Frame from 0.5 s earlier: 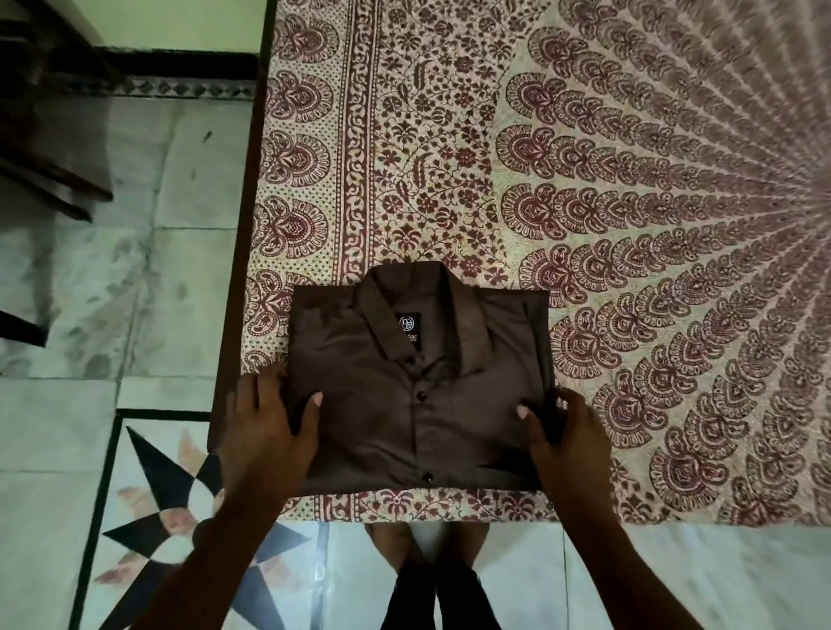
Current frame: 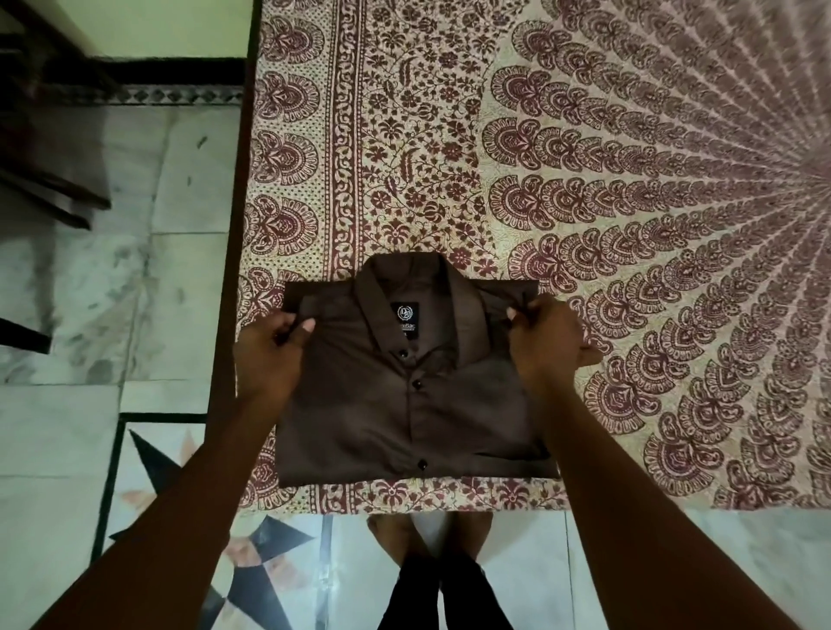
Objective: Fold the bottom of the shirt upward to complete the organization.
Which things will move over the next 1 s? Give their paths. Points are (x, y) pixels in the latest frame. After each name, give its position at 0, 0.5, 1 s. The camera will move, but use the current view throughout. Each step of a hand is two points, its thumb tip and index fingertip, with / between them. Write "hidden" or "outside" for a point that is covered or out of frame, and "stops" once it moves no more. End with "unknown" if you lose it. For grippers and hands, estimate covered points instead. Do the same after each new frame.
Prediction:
left hand: (309, 322)/(299, 321) (380, 427)/(348, 366) (373, 384)/(331, 314)
right hand: (516, 310)/(524, 317) (451, 453)/(484, 392) (466, 390)/(497, 328)

